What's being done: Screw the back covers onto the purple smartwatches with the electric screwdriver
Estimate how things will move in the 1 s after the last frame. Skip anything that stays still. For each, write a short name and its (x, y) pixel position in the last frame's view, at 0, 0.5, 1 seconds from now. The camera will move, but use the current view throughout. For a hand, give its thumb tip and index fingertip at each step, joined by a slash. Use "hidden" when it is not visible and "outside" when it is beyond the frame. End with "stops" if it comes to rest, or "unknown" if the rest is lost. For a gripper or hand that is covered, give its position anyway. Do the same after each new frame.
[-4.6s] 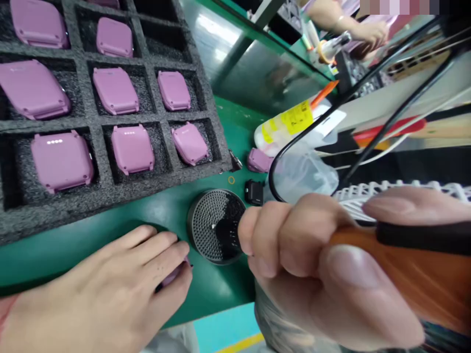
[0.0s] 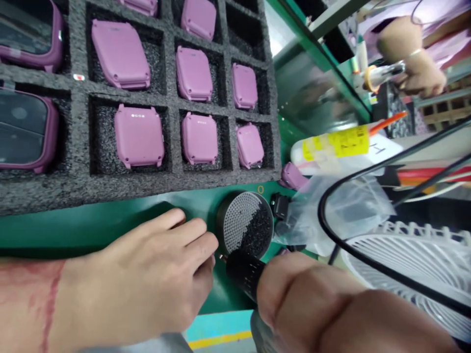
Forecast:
left hand: (201, 267)/(196, 269) (210, 269)/(203, 268) (204, 285)/(210, 268)

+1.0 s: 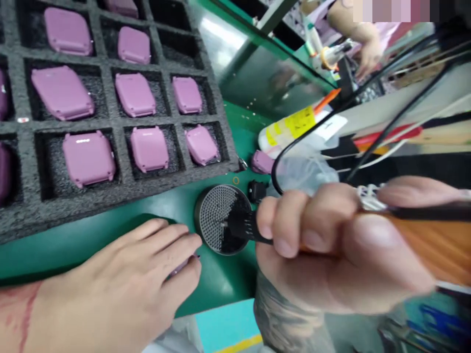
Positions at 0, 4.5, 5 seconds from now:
orange electric screwdriver: hidden (294, 231) (393, 261)
purple smartwatch: (179, 265) outside hidden
purple smartwatch: hidden outside (90, 57)

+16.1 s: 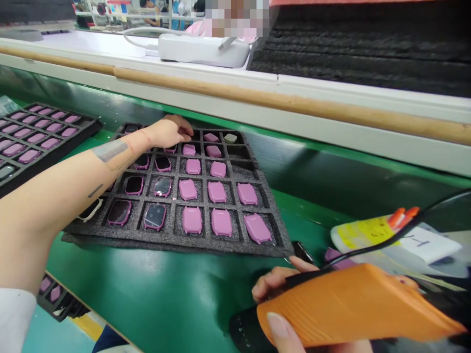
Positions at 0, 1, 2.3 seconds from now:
orange electric screwdriver: hidden (408, 332) (187, 286)
purple smartwatch: (189, 150) (209, 309) (206, 312)
left hand: (193, 139)/(190, 133) (202, 315)/(206, 318) outside

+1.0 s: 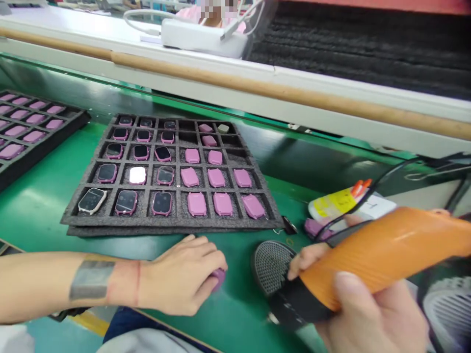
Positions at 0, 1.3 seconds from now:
orange electric screwdriver: (368, 260) (196, 263)
left hand: (212, 284)/(216, 286) (218, 343)/(214, 321)
right hand: (329, 257)/(331, 248) (249, 275)/(299, 250)

